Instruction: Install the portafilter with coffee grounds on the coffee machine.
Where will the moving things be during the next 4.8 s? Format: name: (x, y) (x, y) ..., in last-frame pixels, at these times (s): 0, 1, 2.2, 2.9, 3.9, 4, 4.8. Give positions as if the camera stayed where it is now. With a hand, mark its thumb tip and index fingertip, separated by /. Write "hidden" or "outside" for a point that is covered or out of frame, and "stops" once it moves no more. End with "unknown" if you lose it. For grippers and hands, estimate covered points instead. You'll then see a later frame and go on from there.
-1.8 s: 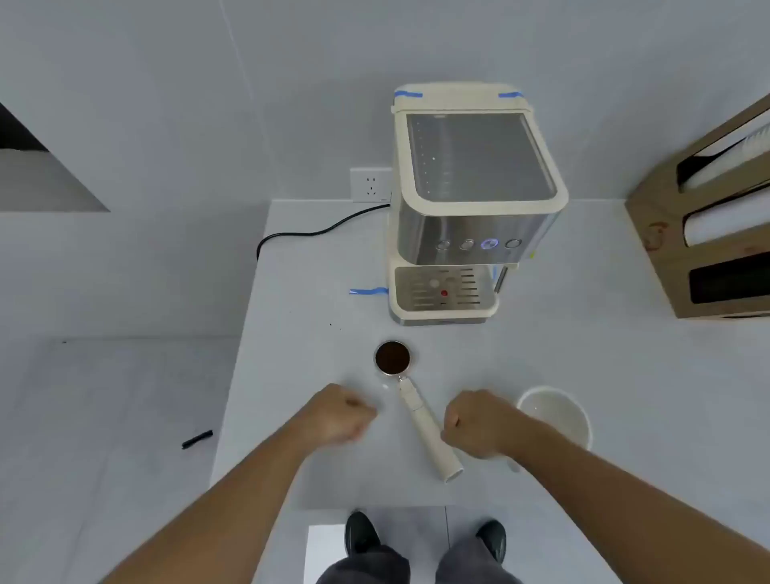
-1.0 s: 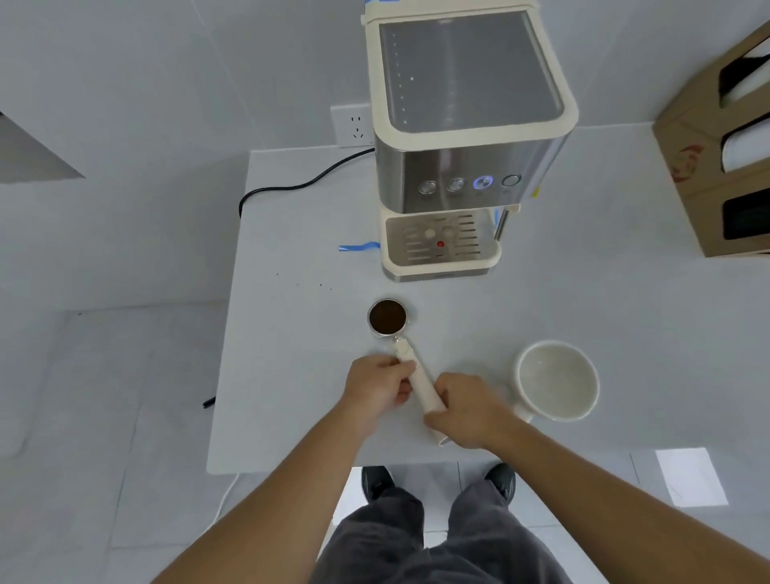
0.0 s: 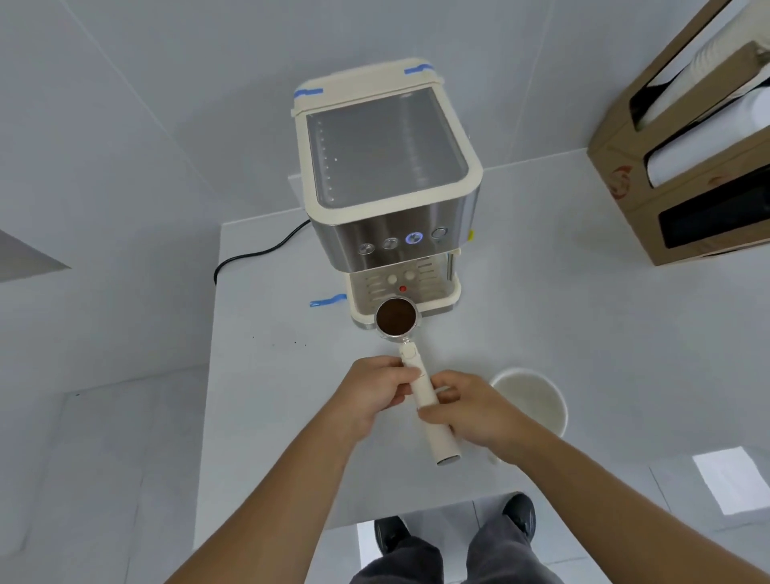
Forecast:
portafilter with cream handle: (419, 374) (418, 346) (409, 317) (382, 290) (331, 287) (332, 288) (383, 295)
left hand: (418, 372)/(421, 366) (377, 286)/(384, 276) (429, 168)/(429, 128) stops
right hand: (419, 415)/(418, 396) (414, 390)/(413, 373) (397, 350)/(394, 330) (366, 306)/(365, 285) (310, 279)/(329, 259) (313, 283)/(332, 263) (360, 306)/(366, 288)

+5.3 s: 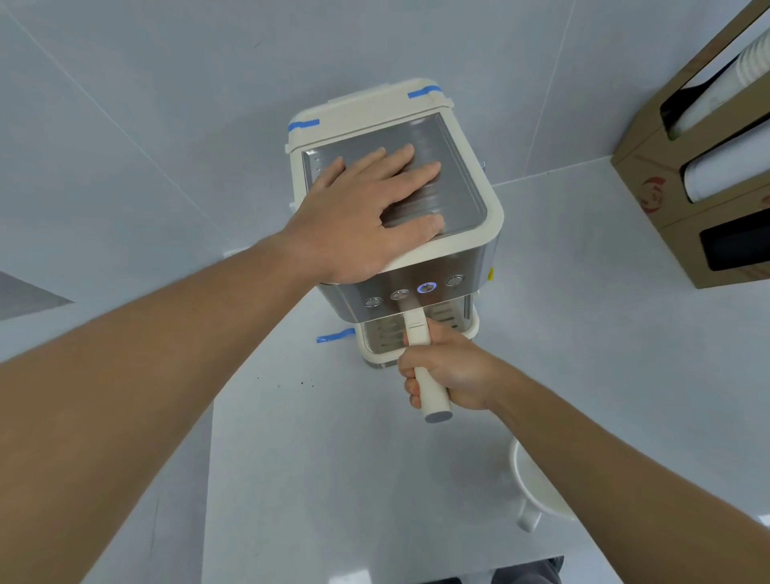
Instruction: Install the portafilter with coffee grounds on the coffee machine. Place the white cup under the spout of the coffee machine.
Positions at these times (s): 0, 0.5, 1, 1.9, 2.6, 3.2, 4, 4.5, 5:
white cup: (539, 482) (539, 482) (539, 482) (539, 482) (539, 482) (579, 486) (513, 434) (459, 388) (432, 356)
left hand: (437, 216)/(436, 160) (436, 217)/(434, 159) (440, 214)/(434, 160) (497, 396)/(499, 372) (495, 486)/(503, 486) (522, 474)/(526, 462) (474, 444)/(475, 427) (424, 402)/(423, 392) (393, 370)/(396, 359)
right hand: (404, 373)/(398, 348) (405, 373)/(403, 348) (419, 364)/(406, 344) (566, 360)/(545, 349) (622, 450)/(605, 432) (603, 472)/(587, 453) (542, 412)/(532, 405) (486, 374)/(474, 363) (463, 357)/(452, 341)

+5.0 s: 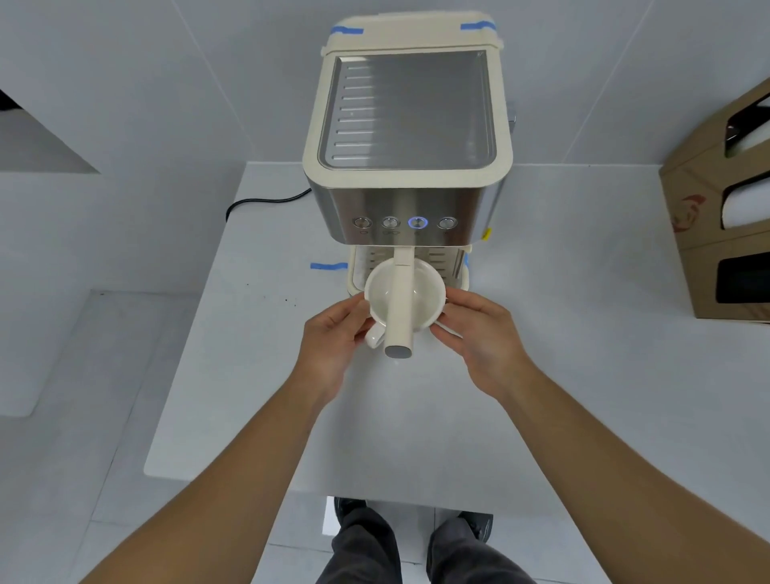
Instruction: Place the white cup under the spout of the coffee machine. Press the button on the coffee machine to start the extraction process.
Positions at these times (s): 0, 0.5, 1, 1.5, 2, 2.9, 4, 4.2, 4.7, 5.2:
white cup: (405, 294) (403, 272) (405, 264) (404, 260) (405, 260) (401, 265) stops
left hand: (369, 303)/(375, 296) (366, 272)/(378, 270) (370, 258)/(382, 256) (371, 254)/(378, 260) (372, 251)/(381, 260) (323, 276)/(338, 276) (347, 168)/(359, 143) stops
right hand: (437, 308)/(431, 290) (433, 298)/(430, 276) (426, 294)/(422, 268) (423, 286)/(417, 272) (428, 292)/(418, 274) (478, 282)/(463, 270) (439, 182)/(427, 170) (434, 196)/(425, 169) (417, 225)/(413, 158) (417, 222)/(413, 155)

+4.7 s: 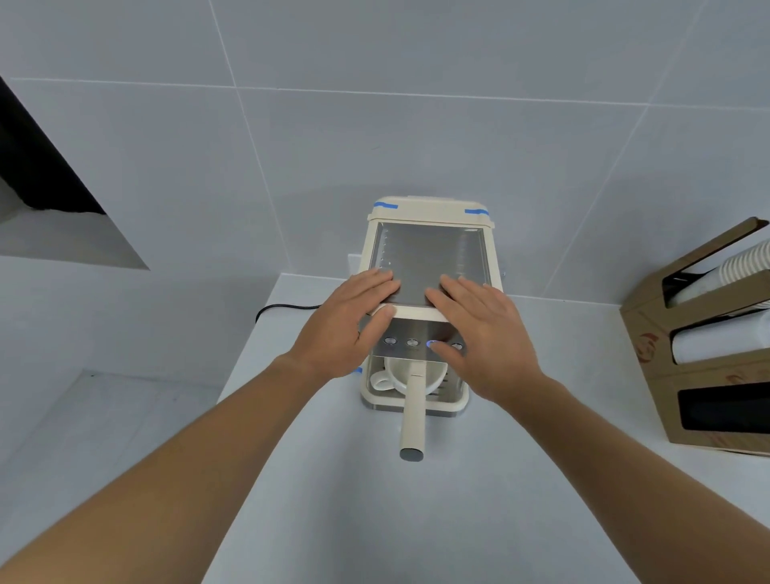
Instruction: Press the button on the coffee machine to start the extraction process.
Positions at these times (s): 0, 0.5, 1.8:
left hand: (389, 307)/(395, 282) (390, 306)/(394, 282) (405, 309)/(397, 309)
right hand: (434, 345)/(432, 297) (433, 343)/(433, 295) (464, 309)/(450, 293)

